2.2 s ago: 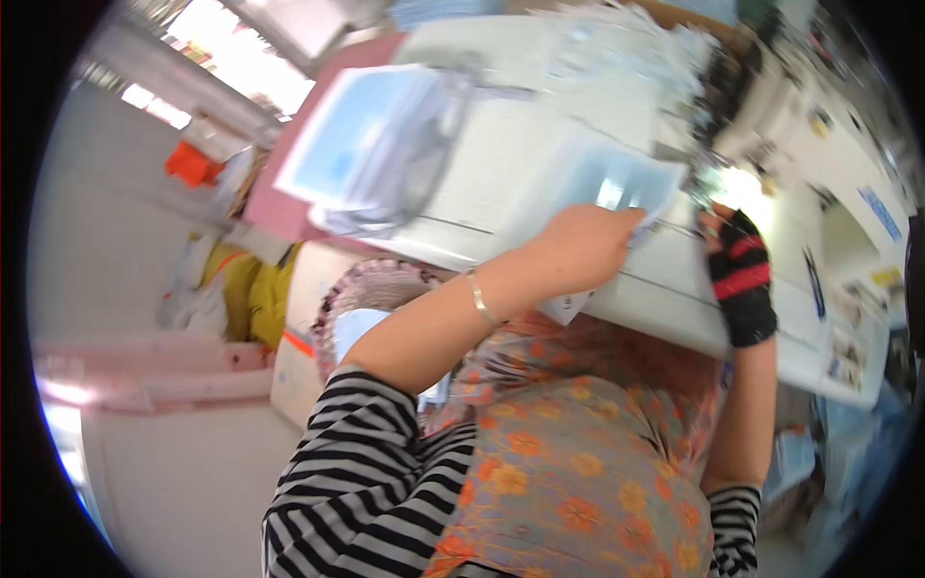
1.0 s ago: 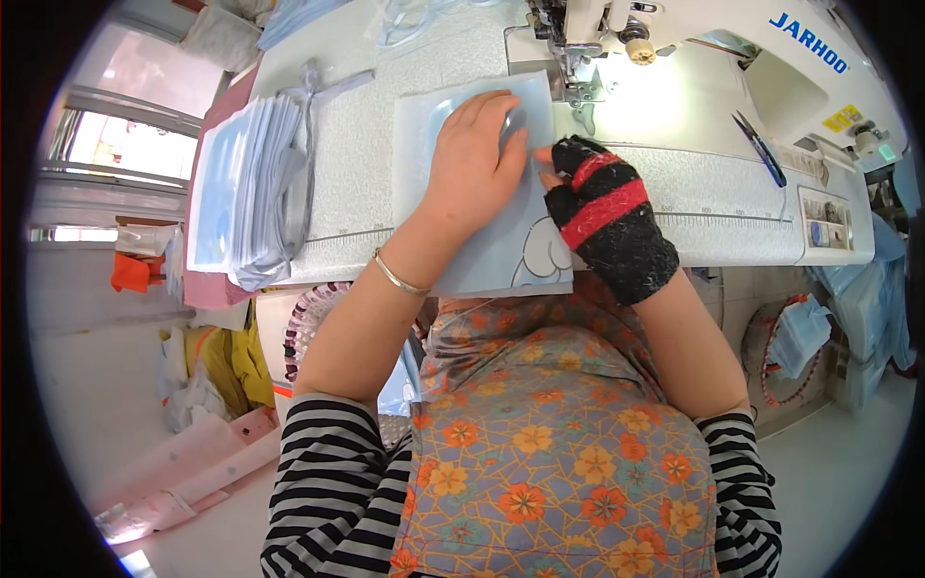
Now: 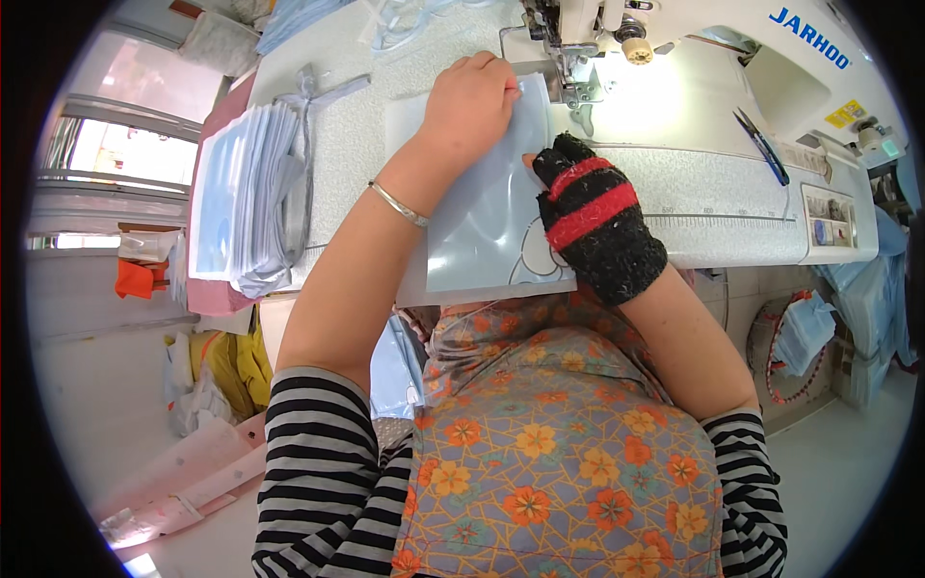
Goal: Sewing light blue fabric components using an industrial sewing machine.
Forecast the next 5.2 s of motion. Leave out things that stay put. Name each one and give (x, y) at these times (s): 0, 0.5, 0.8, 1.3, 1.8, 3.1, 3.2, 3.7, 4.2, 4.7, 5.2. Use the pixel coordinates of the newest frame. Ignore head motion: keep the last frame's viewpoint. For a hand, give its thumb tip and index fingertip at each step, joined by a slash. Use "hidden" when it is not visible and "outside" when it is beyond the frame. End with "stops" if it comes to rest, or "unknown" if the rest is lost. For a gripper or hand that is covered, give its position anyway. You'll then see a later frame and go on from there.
light blue panel with clear plastic layer and cartoon print: (481, 192) (481, 192) (503, 201) (503, 191) (504, 190) (480, 56) (480, 57) (465, 45) (478, 149) (481, 138) (465, 86)
left hand: (511, 91)/(506, 82) (520, 117)/(527, 98) (562, 151)/(562, 112) (571, 142)/(570, 109) (564, 133)/(567, 101) (530, 106)/(551, 88) (530, 106)/(550, 88) (527, 112)/(529, 94) (559, 140)/(559, 96) (560, 141)/(564, 112) (538, 118)/(557, 100)
right hand: (545, 205)/(534, 161) (541, 197)/(534, 163) (595, 145)/(584, 129) (600, 119)/(583, 98) (608, 154)/(582, 138) (603, 150)/(569, 118) (603, 150)/(569, 119) (603, 142)/(575, 117) (607, 150)/(579, 124) (608, 157)/(580, 126) (599, 143)/(575, 115)

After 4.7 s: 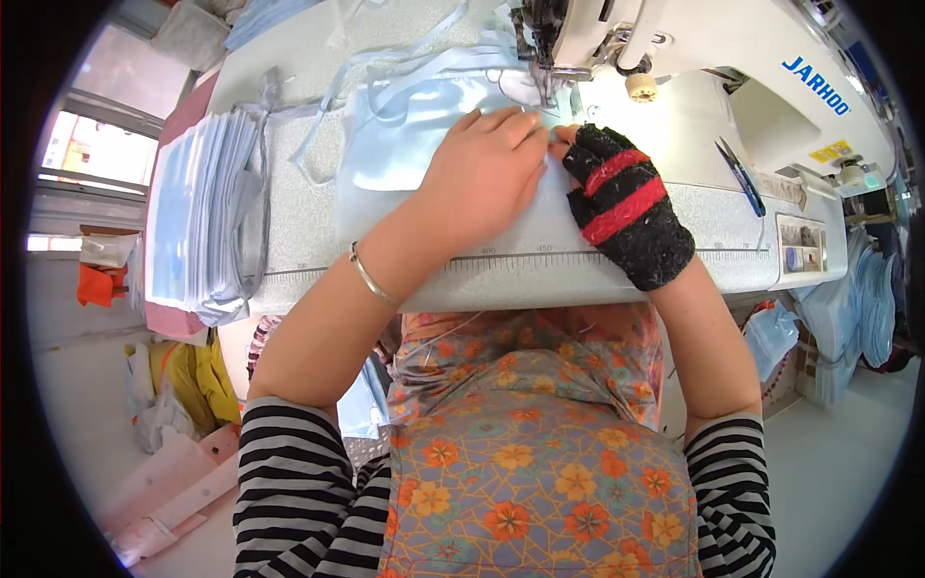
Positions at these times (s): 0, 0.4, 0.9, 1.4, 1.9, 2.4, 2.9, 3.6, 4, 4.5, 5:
light blue panel with clear plastic layer and cartoon print: (451, 159) (437, 102) (435, 100) (442, 83) (445, 84) (470, 204) (507, 206) (494, 145) (486, 99) (473, 75) (454, 91)
left hand: (535, 165)/(541, 135) (513, 139)/(534, 121) (514, 129)/(529, 116) (375, 44)/(378, 35) outside (502, 173)/(507, 148) (543, 186)/(538, 121) (541, 184)/(543, 126) (522, 156)/(541, 128) (508, 146)/(534, 113) (530, 170)/(530, 123)
right hand: (583, 183)/(557, 150) (575, 169)/(553, 139) (573, 166)/(550, 135) (583, 169)/(562, 150) (584, 174)/(565, 155) (577, 161)/(559, 140) (581, 162)/(554, 119) (585, 185)/(559, 149) (577, 182)/(556, 146) (566, 171)/(557, 134) (574, 162)/(557, 132)

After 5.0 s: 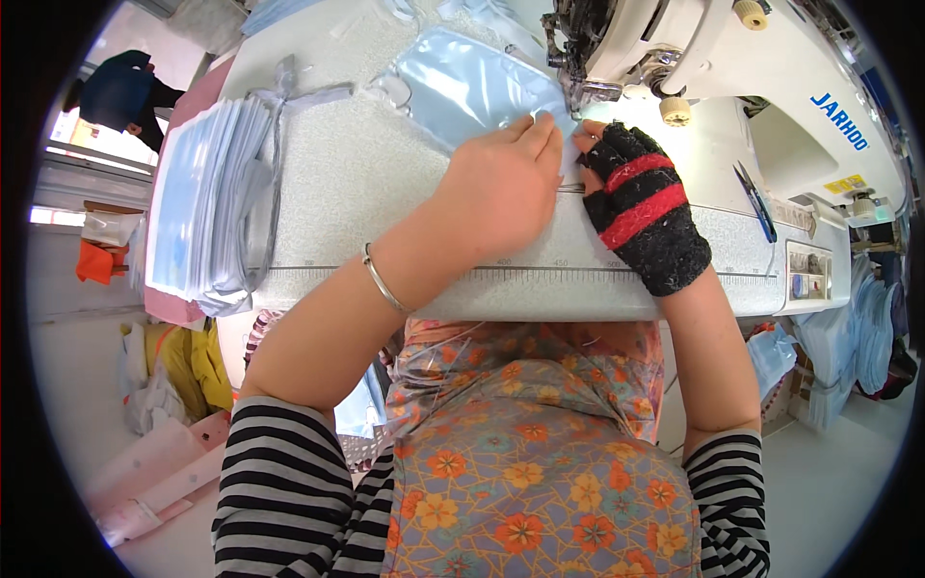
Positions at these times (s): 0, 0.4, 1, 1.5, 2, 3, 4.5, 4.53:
light blue panel with clear plastic layer and cartoon print: (480, 94) (471, 114) (470, 80) (468, 60) (350, 332) (324, 397) hidden hidden
light blue panel with clear plastic layer and blue dot: (176, 202) (176, 202) (176, 202) (176, 202) (176, 202) (180, 192) (476, 239) (474, 240)
left hand: (549, 180)/(553, 133) (563, 202)/(563, 159) (554, 154)/(564, 125) (481, 109)/(489, 90) (371, 368)/(379, 333) (202, 205)/(197, 201) (530, 190)/(539, 170) (529, 189)/(538, 170)
right hand: (593, 175)/(579, 144) (599, 173)/(580, 150) (599, 165)/(581, 143) (610, 158)/(595, 144) (612, 149)/(598, 138) (627, 153)/(609, 142) (551, 228)/(554, 194) (550, 224)/(553, 192)

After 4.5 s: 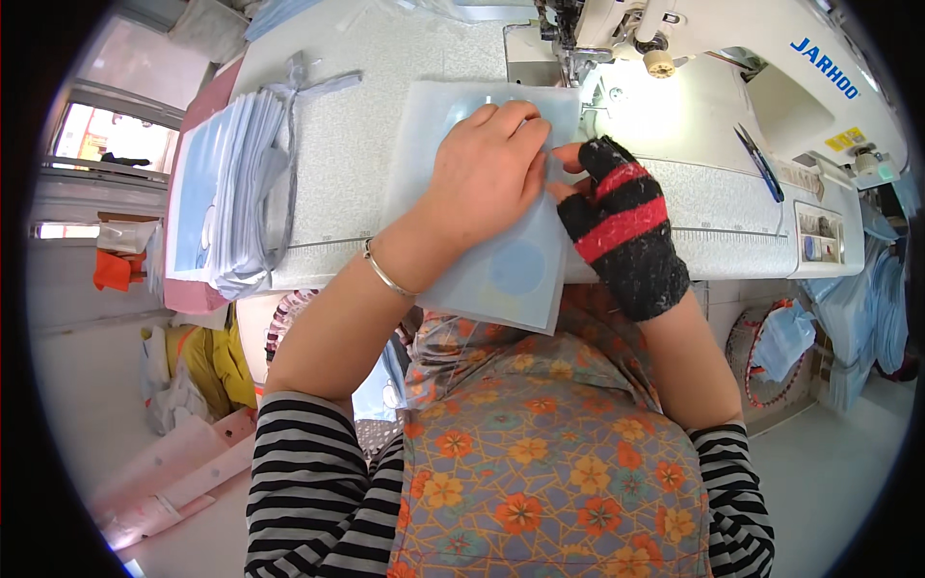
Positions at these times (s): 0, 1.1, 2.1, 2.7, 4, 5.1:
light blue panel with clear plastic layer and blue dot: (484, 205) (500, 189) (504, 125) (485, 52) (470, 52) (463, 108)
left hand: (536, 157)/(542, 137) (569, 146)/(568, 110) (561, 178)/(570, 127) (533, 108)/(554, 95) (532, 105)/(546, 81) (551, 135)/(565, 114)
right hand: (558, 189)/(559, 158) (602, 139)/(583, 107) (610, 160)/(581, 139) (608, 154)/(573, 119) stops

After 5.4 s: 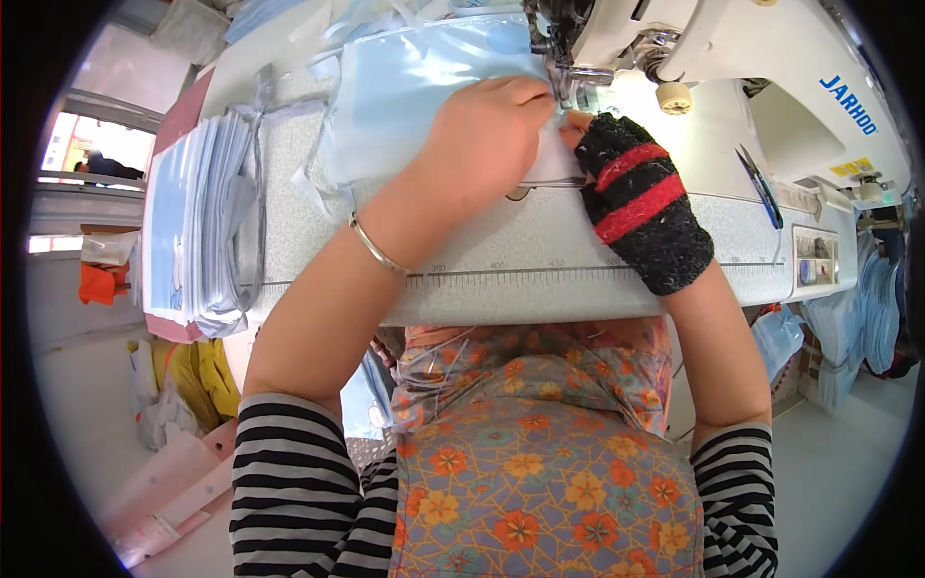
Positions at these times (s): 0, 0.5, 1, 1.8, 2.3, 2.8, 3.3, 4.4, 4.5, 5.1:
light blue panel with clear plastic layer and blue dot: (441, 101) (432, 89) (438, 78) (435, 81) (517, 208) (516, 179) (504, 113) (482, 79) (481, 78) (491, 76)
left hand: (527, 123)/(551, 103) (534, 125)/(544, 108) (335, 48)/(330, 33) (497, 100)/(494, 83) (564, 201)/(564, 127) (565, 196)/(549, 119) (542, 162)/(555, 124) (518, 219)/(531, 189) (510, 225)/(522, 198) (391, 14)/(402, 3)
right hand: (598, 170)/(564, 137) (602, 165)/(567, 136) (597, 155)/(574, 140) (596, 165)/(570, 139) (593, 172)/(578, 130) (601, 180)/(571, 142) (597, 184)/(572, 144) (547, 192)/(542, 191) (542, 207)/(537, 205) (586, 201)/(573, 185)

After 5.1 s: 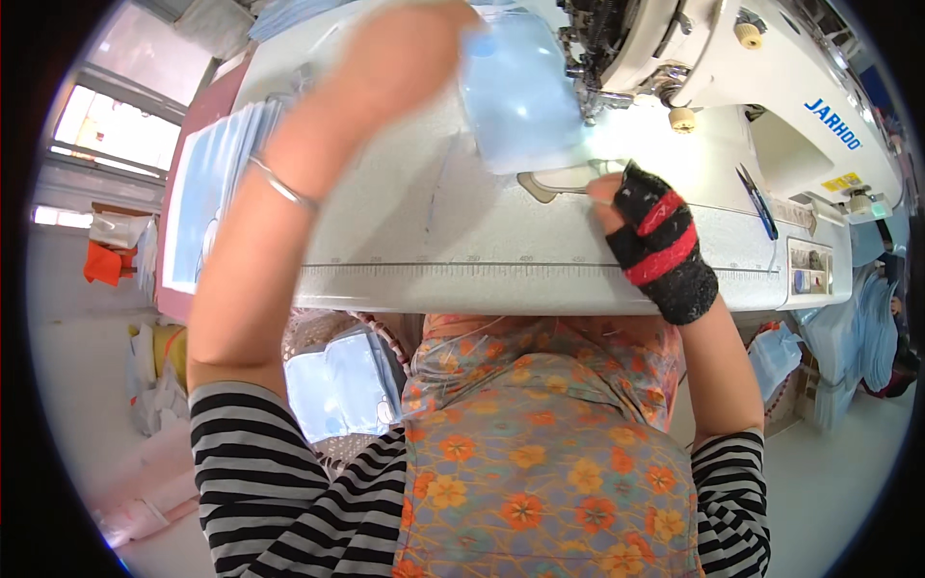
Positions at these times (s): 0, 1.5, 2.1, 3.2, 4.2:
light blue panel with clear plastic layer and blue dot: (520, 94) (480, 125) (478, 80) hidden (227, 343)
left hand: (438, 29)/(447, 20) (565, 195)/(573, 156) (550, 133)/(569, 109) outside (240, 367)/(225, 349)
right hand: (602, 209)/(591, 194) (609, 181)/(590, 157) (610, 174)/(592, 160) (606, 186)/(592, 174) (598, 156)/(589, 148)

